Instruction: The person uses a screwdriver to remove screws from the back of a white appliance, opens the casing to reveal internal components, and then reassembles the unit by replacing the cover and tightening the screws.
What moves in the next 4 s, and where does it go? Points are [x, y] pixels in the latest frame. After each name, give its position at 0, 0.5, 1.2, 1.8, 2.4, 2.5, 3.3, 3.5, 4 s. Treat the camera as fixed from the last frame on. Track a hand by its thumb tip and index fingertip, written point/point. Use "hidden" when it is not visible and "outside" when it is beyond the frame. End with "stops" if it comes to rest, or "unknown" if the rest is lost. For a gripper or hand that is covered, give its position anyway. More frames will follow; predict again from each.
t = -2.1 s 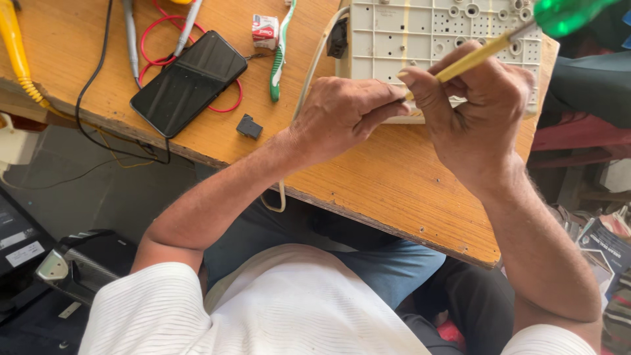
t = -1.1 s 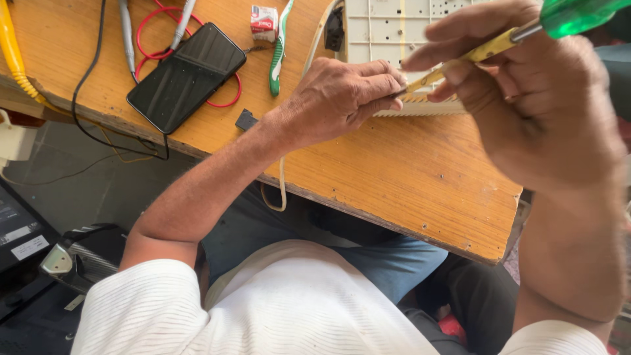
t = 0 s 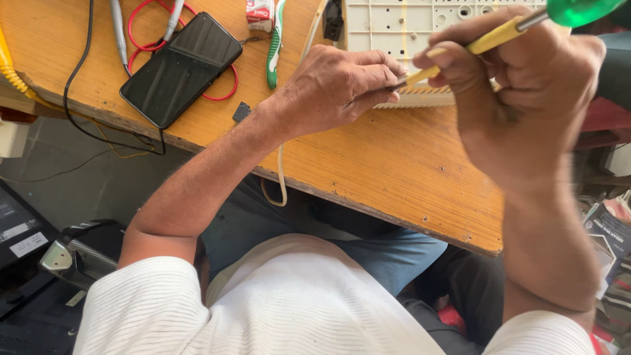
long screwdriver with green handle and yellow sleeve: [488, 40] [484, 42] [474, 31] [575, 45] [629, 36] outside outside outside outside
white plastic appliance with power cord: [436, 28] [436, 28] [441, 28] [447, 36] stops
left hand: [396, 99]/[395, 86] [394, 99]/[392, 86] [393, 93]/[394, 81] [350, 1]/[373, 9] outside/[408, 3] outside/[408, 4] [417, 35]/[432, 27] [418, 37]/[433, 31] [431, 46]/outside
right hand: [448, 49]/[454, 53] [430, 45]/[435, 52] [439, 49]/[428, 53] [571, 47]/[548, 46] [608, 50]/[575, 27] [619, 50]/[583, 26] outside outside/[630, 15] outside

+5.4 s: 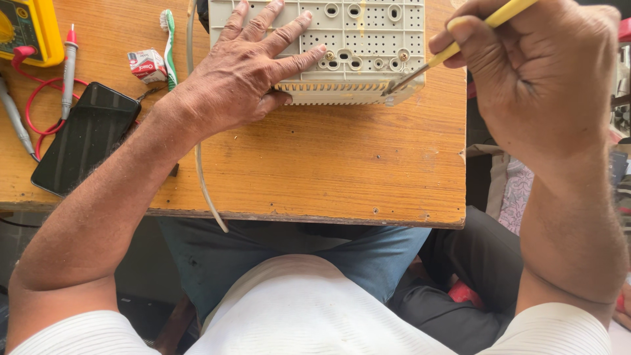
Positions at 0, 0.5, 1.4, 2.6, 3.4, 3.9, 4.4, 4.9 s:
long screwdriver with green handle and yellow sleeve: [498, 17] [486, 19] [493, 32] outside [494, 20] [497, 37] [484, 33] [480, 32]
left hand: [288, 102]/[324, 53] [289, 102]/[324, 56] [309, 103]/[319, 56] [328, 95]/[340, 28] [326, 97]/[350, 35] [327, 100]/[350, 39] [326, 99]/[348, 39] [328, 95]/[349, 33]
right hand: [481, 37]/[469, 39] [446, 37]/[445, 44] [430, 45]/[435, 50] outside/[445, 6] [447, 23]/[451, 22] [446, 36]/[449, 43] [439, 37]/[438, 39] [434, 36]/[428, 34]

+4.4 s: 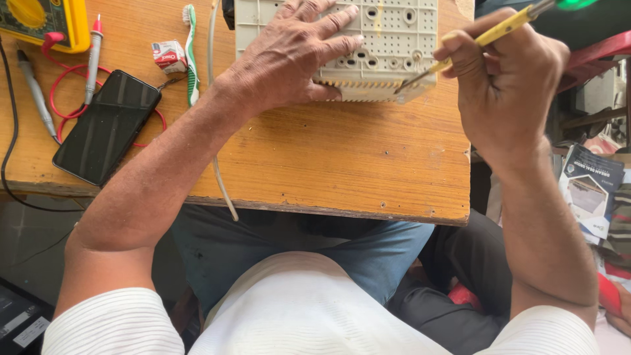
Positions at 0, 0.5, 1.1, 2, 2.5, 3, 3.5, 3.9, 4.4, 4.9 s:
long screwdriver with green handle and yellow sleeve: [495, 33] [490, 32] [486, 30] [492, 40] [497, 37] [562, 22] [440, 44] [433, 118] stops
white plastic appliance with power cord: [337, 37] [337, 36] [337, 37] [339, 41] [338, 37] [341, 35] [342, 36] [339, 28] [344, 23] [331, 28]
left hand: [336, 96]/[361, 39] [338, 92]/[362, 33] [338, 90]/[362, 31] [337, 98]/[362, 41] [337, 94]/[363, 35] [345, 91]/[361, 30] [298, 1]/outside outside outside [266, 75]/outside
right hand: [452, 36]/[451, 39] [447, 35]/[442, 34] [437, 44]/[430, 43] [429, 56]/[426, 64] [433, 47]/[431, 37] [515, 30]/[500, 33] [439, 68]/[444, 62] [451, 3]/[420, 17] [430, 31]/[430, 3] [446, 13]/outside

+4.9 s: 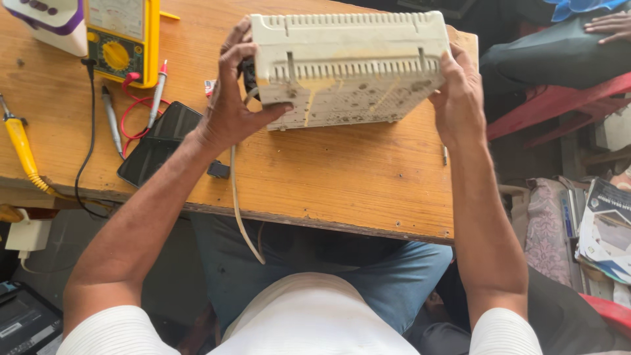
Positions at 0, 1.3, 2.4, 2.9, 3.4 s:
white plastic appliance with power cord: [350, 69] [354, 81] [373, 76] [366, 76] [358, 75]
left hand: [292, 108]/[254, 42] [330, 185]/[323, 129] [351, 73]/[333, 43] unknown
right hand: [451, 56]/[439, 40] [424, 92]/[446, 56] [418, 18]/[409, 9] [394, 108]/[401, 91] [440, 24]/[431, 28]

